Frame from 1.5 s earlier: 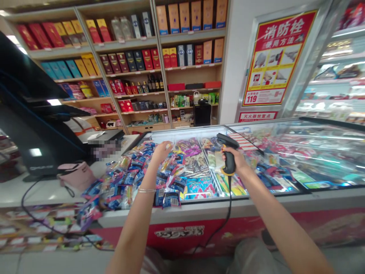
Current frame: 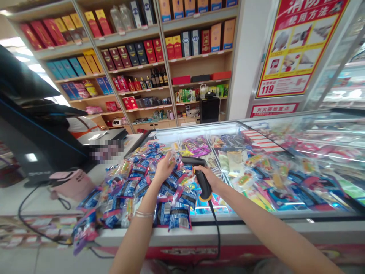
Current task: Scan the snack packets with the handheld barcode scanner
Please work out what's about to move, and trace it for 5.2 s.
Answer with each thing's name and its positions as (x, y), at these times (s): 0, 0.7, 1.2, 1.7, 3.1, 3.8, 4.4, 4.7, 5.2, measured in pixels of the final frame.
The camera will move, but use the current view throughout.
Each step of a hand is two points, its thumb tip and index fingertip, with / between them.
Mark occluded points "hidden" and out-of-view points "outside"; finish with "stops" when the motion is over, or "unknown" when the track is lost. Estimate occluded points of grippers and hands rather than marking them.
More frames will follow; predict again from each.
black and yellow barcode scanner: (200, 175) (200, 175) (200, 174) (200, 176) (328, 181) (328, 179) (231, 163) (199, 170) (201, 171)
clear packet with yellow snack: (175, 158) (175, 159) (175, 158) (176, 160) (260, 169) (258, 171) (253, 178) stops
left hand: (174, 163)/(174, 154) (174, 163)/(174, 155) (175, 163)/(173, 154) (175, 162)/(176, 154) (267, 171)/(266, 162) (267, 170)/(262, 160) (166, 155)/(168, 149) (172, 163)/(170, 152) (170, 165)/(169, 152)
right hand: (194, 167)/(194, 172) (195, 167)/(194, 173) (195, 167)/(194, 173) (194, 166)/(193, 172) (326, 173)/(319, 174) (326, 174)/(322, 173) (227, 155)/(224, 158) (194, 162)/(192, 168) (195, 164)/(194, 170)

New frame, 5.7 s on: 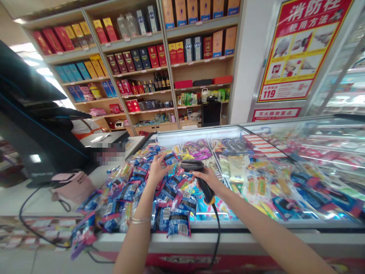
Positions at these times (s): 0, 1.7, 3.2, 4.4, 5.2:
black and yellow barcode scanner: (201, 178) hidden (348, 192) (207, 179) (209, 179)
blue and pink snack packet: (169, 159) (228, 153) (264, 168) stops
left hand: (170, 165)/(168, 154) (226, 161)/(224, 148) (255, 162)/(246, 145) (162, 163)/(163, 159) (166, 167)/(158, 164)

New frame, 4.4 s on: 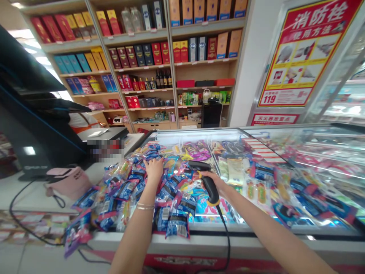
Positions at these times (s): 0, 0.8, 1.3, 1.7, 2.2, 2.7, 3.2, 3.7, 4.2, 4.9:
black and yellow barcode scanner: (208, 180) (210, 181) (209, 180) (208, 179) (208, 180) (208, 181) (209, 181) (209, 181) (208, 180) (314, 205)
blue and pink snack packet: (153, 157) (152, 157) (171, 157) (174, 159) (175, 160) (175, 160) (175, 160) (175, 159) (172, 156) (245, 180)
left hand: (162, 162)/(162, 158) (165, 166)/(158, 163) (171, 163)/(170, 154) (173, 163)/(174, 153) (173, 165)/(176, 153) (173, 165)/(176, 152) (173, 165)/(176, 152) (173, 165)/(177, 152) (171, 162)/(171, 154) (249, 187)/(236, 181)
right hand: (200, 172)/(198, 173) (202, 173)/(198, 173) (202, 173)/(200, 175) (201, 172)/(201, 176) (201, 173)/(201, 176) (201, 174)/(201, 177) (202, 173)/(202, 177) (202, 173)/(201, 177) (202, 172)/(201, 175) (306, 192)/(297, 195)

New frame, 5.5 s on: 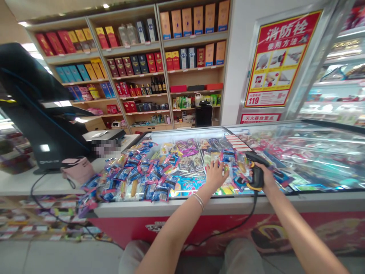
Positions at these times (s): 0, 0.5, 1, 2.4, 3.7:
black and yellow barcode scanner: (257, 169) (257, 169) hidden (181, 164) (178, 168)
left hand: (228, 171)/(224, 163) (229, 171)/(224, 162) (166, 145)/(166, 142) (153, 145)/(151, 148) (157, 147)/(162, 146)

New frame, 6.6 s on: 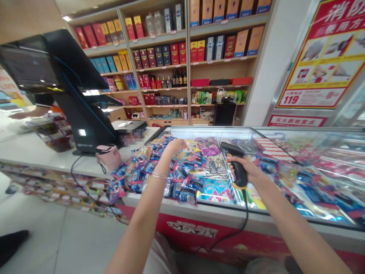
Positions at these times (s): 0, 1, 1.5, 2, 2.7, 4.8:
blue and pink snack packet: hidden (170, 163) (176, 157) (177, 158) (177, 158) (262, 172)
left hand: (186, 147)/(186, 147) (177, 156)/(174, 158) (178, 148)/(177, 151) (178, 149)/(177, 151) (178, 149)/(177, 152) (261, 166)/(255, 161)

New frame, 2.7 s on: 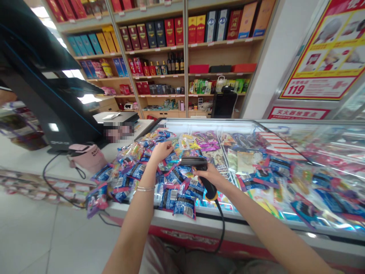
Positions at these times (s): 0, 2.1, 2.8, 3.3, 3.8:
black and yellow barcode scanner: (204, 175) hidden (271, 168) (216, 166) (214, 168)
blue and pink snack packet: (172, 158) (272, 175) hidden hidden hidden
left hand: (173, 147)/(172, 150) (272, 169)/(263, 161) (185, 145)/(184, 142) (178, 147)/(175, 150) (179, 148)/(179, 148)

